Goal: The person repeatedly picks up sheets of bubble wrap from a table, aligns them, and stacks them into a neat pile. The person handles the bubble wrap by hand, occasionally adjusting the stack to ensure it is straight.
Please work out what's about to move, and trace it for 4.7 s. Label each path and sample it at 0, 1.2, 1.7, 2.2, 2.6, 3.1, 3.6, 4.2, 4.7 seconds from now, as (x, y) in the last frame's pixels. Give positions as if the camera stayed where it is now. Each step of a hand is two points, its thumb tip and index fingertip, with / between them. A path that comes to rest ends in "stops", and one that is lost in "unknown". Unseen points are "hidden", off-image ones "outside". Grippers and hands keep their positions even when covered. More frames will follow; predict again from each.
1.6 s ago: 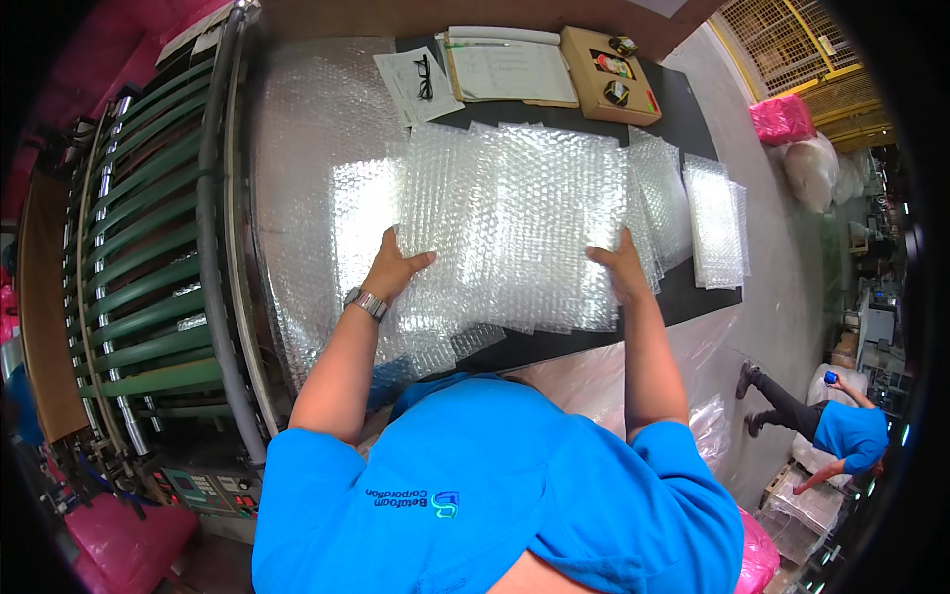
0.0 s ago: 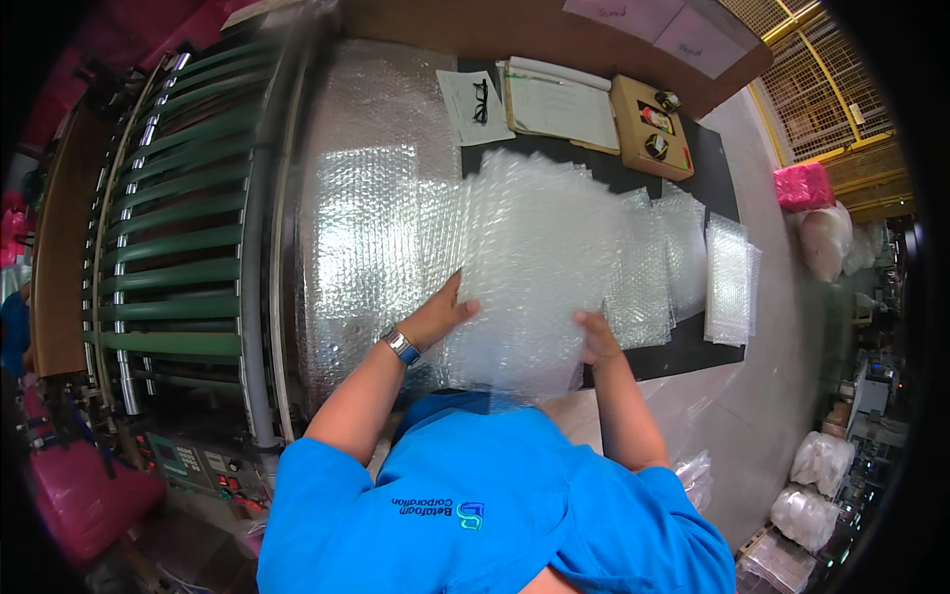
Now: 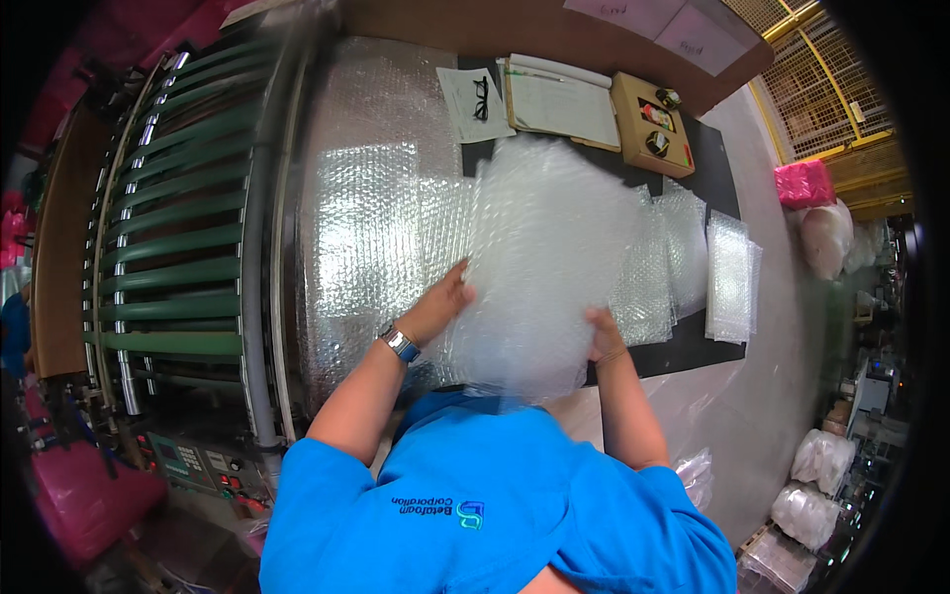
stack of bubble wrap sheets: (537, 267) hidden (545, 307) (625, 332) (682, 405) (710, 454) (726, 512) (719, 492) (705, 427)
single bubble wrap sheet: (368, 238) (432, 279) (454, 276) (534, 229) (540, 250) stops
left hand: (479, 294)/(454, 256) (414, 259)/(386, 247) (447, 278)/(434, 253) (512, 243)/(499, 212) (623, 310)/(606, 286) (711, 425)/(708, 405) (717, 472)/(717, 463) (703, 463)/(700, 434) (669, 442)/(671, 460)

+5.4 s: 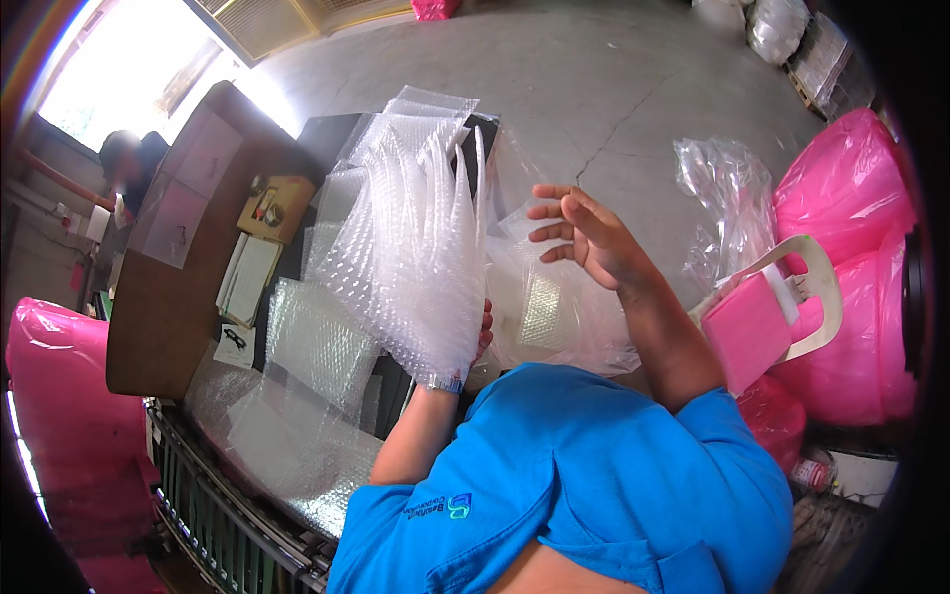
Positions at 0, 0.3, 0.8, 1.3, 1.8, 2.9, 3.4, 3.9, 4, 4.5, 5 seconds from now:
stack of bubble wrap sheets: (413, 255) (435, 260) (483, 275) (442, 265) (417, 266) (423, 287) (431, 290) (420, 312) (412, 316) (395, 314) (367, 309)
left hand: (432, 297)/(471, 283) (455, 305)/(489, 301) (445, 325)/(482, 307) (432, 328)/(417, 296) (440, 340)/(399, 308) (399, 352)/(440, 318) (407, 368)/(450, 333) (403, 370)/(438, 336) (398, 373)/(430, 336) (395, 370)/(412, 334) (400, 367)/(366, 346)
right hand: (573, 193)/(538, 191) (459, 140)/(451, 132) (377, 214)/(406, 188) (364, 166)/(398, 155) (396, 108)/(427, 122) (327, 151)/(336, 142) (312, 153)/(328, 145) (289, 254)/(325, 225) (321, 277)/(341, 244) (293, 261)/(323, 232) (280, 201)/(298, 199)

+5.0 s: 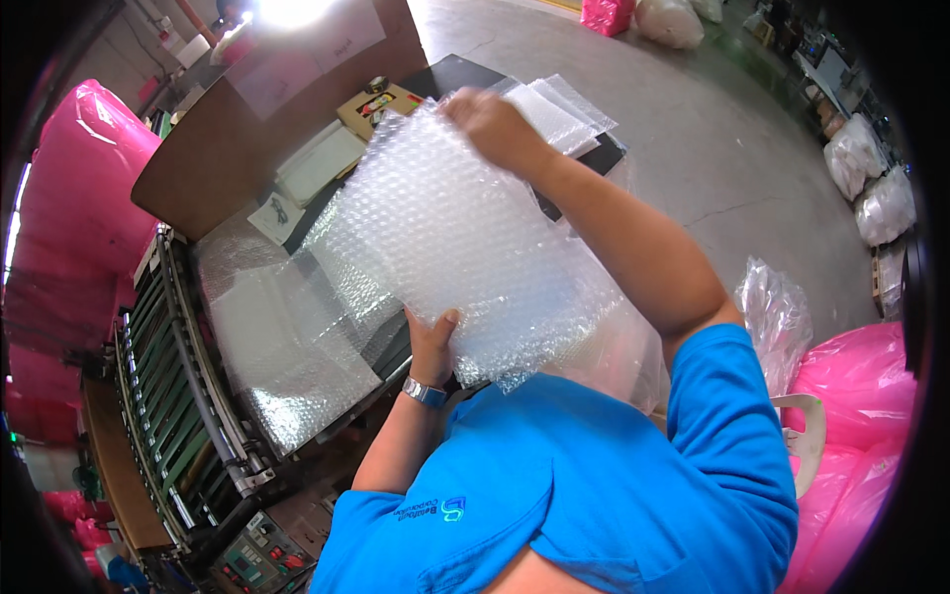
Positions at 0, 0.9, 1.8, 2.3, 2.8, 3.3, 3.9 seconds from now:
stack of bubble wrap sheets: (460, 245) hidden (413, 276) (412, 269) (391, 281) (397, 266) (429, 252)
right hand: (443, 101)/(454, 111) (451, 100)/(457, 120) (331, 205)/(389, 202) (337, 172)/(389, 168) (397, 68)/(437, 88) (468, 92)/(468, 78) (533, 185)/(497, 176)

